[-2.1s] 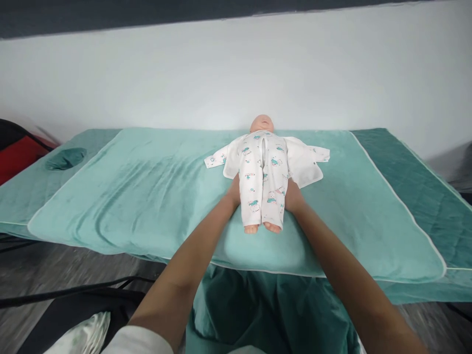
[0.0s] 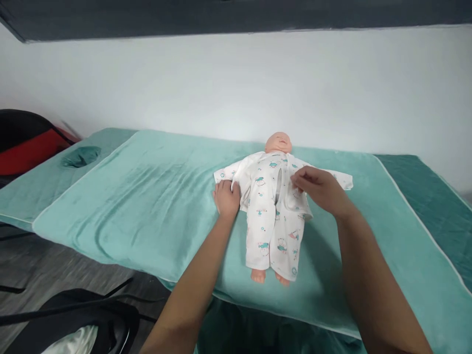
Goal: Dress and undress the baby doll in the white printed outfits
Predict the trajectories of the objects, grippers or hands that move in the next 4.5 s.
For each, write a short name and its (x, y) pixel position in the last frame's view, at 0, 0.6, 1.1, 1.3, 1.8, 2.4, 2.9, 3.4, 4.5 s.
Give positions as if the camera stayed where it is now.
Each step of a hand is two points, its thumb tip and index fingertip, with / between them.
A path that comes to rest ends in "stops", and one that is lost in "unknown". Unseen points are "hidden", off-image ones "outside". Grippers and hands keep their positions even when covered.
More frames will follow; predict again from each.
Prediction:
left hand: (234, 184)/(234, 187) (254, 183)/(255, 190) (260, 180)/(265, 175) (265, 161)/(271, 159) (278, 151)/(281, 151) (280, 150)/(281, 153) (281, 152)/(281, 152) (274, 157)/(278, 152) (277, 157)/(277, 159)
right hand: (292, 176)/(295, 186) (291, 160)/(287, 159) (291, 159)/(285, 157) (290, 158)/(285, 156) (286, 157)/(281, 154) (283, 159)/(281, 152) (282, 160)/(279, 155) stops

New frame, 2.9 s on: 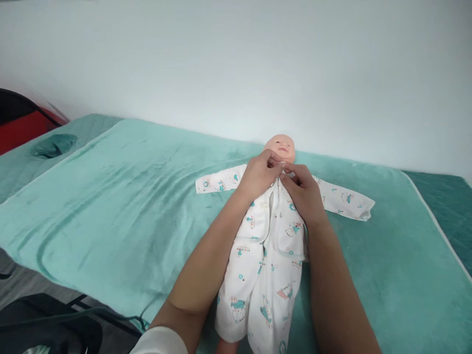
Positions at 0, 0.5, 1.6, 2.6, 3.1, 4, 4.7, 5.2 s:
left hand: (283, 164)/(282, 164) (272, 170)/(278, 163) (277, 171)/(276, 173) (273, 174)/(271, 176) (278, 167)/(279, 169) (273, 167)/(281, 167) (268, 184)/(272, 183) (271, 188)/(270, 189)
right hand: (283, 176)/(280, 168) (285, 174)/(280, 168) (286, 174)/(281, 170) (286, 175)/(283, 176) (286, 174)/(283, 180) (277, 184)/(271, 174) (276, 200)/(280, 183) (278, 199)/(285, 204)

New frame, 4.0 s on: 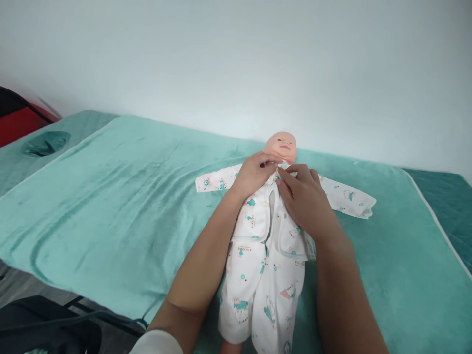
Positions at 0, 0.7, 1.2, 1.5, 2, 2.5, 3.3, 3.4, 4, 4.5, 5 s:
left hand: (276, 165)/(284, 164) (271, 182)/(276, 181) (274, 186)/(273, 187) (276, 184)/(274, 189) (276, 184)/(274, 187) (280, 185)/(278, 189) (278, 190)/(277, 191) (278, 190)/(276, 191) (276, 192)/(272, 190) (271, 194)/(270, 187) (270, 190)/(275, 184)
right hand: (280, 182)/(274, 172) (280, 199)/(283, 181) (281, 197)/(288, 203) (284, 192)/(288, 202) (289, 190)/(292, 197) (282, 191)/(283, 200) (281, 195)/(281, 191) (280, 196)/(280, 190) (274, 200)/(276, 191) stops

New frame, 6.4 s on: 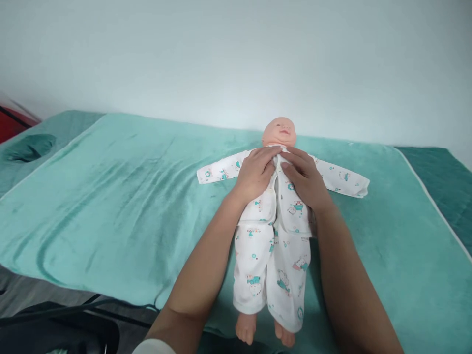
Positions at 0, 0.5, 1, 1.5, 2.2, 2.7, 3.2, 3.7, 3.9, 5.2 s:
left hand: (270, 161)/(284, 151) (265, 168)/(274, 165) (276, 194)/(272, 195) (281, 196)/(275, 195) (282, 196)/(275, 195) (278, 198)/(274, 197) (278, 198)/(274, 199) (267, 201)/(275, 193) (267, 202)/(275, 191) (211, 186)/(204, 169)
right hand: (284, 164)/(279, 155) (280, 184)/(291, 188) (285, 200)/(291, 211) (286, 193)/(294, 206) (284, 191)/(284, 205) (278, 200)/(282, 198) (276, 202)/(281, 196) (275, 201)/(280, 194) (277, 197)/(280, 193) (310, 237)/(324, 208)

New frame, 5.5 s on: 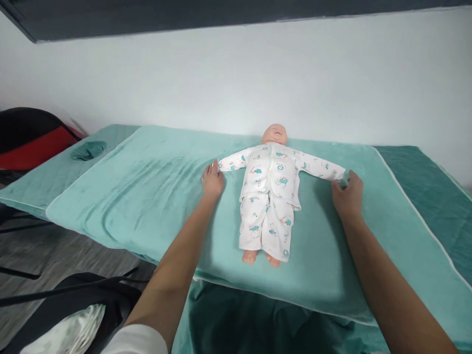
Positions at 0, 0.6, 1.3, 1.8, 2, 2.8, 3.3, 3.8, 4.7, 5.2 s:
left hand: (219, 173)/(215, 160) (209, 170)/(210, 155) (217, 185)/(212, 173) (236, 189)/(239, 180) stops
right hand: (331, 182)/(346, 170) (343, 178)/(348, 171) (311, 207)/(312, 194) (261, 242)/(258, 235) (256, 251)/(255, 248) (259, 258)/(251, 246) (268, 265)/(264, 254) (282, 253)/(282, 249) (275, 266)/(280, 252) (268, 262)/(267, 260)

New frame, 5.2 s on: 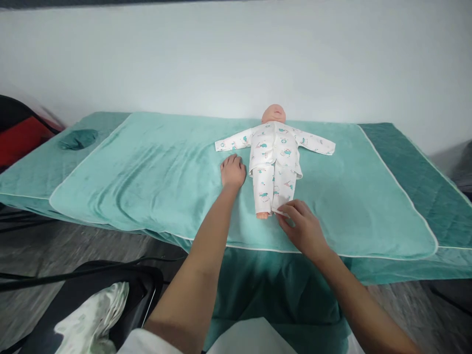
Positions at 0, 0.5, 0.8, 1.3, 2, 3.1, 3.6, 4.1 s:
bundle of white printed baby clothes: (94, 318) (94, 318) (94, 318) (94, 318) (94, 318) hidden hidden (332, 146)
right hand: (280, 214)/(279, 213) (273, 210)/(274, 213) (269, 195)/(270, 199) (274, 166)/(271, 167) (282, 176)/(279, 172) (271, 140)/(273, 139) (247, 168)/(246, 138) (313, 140)/(308, 135)

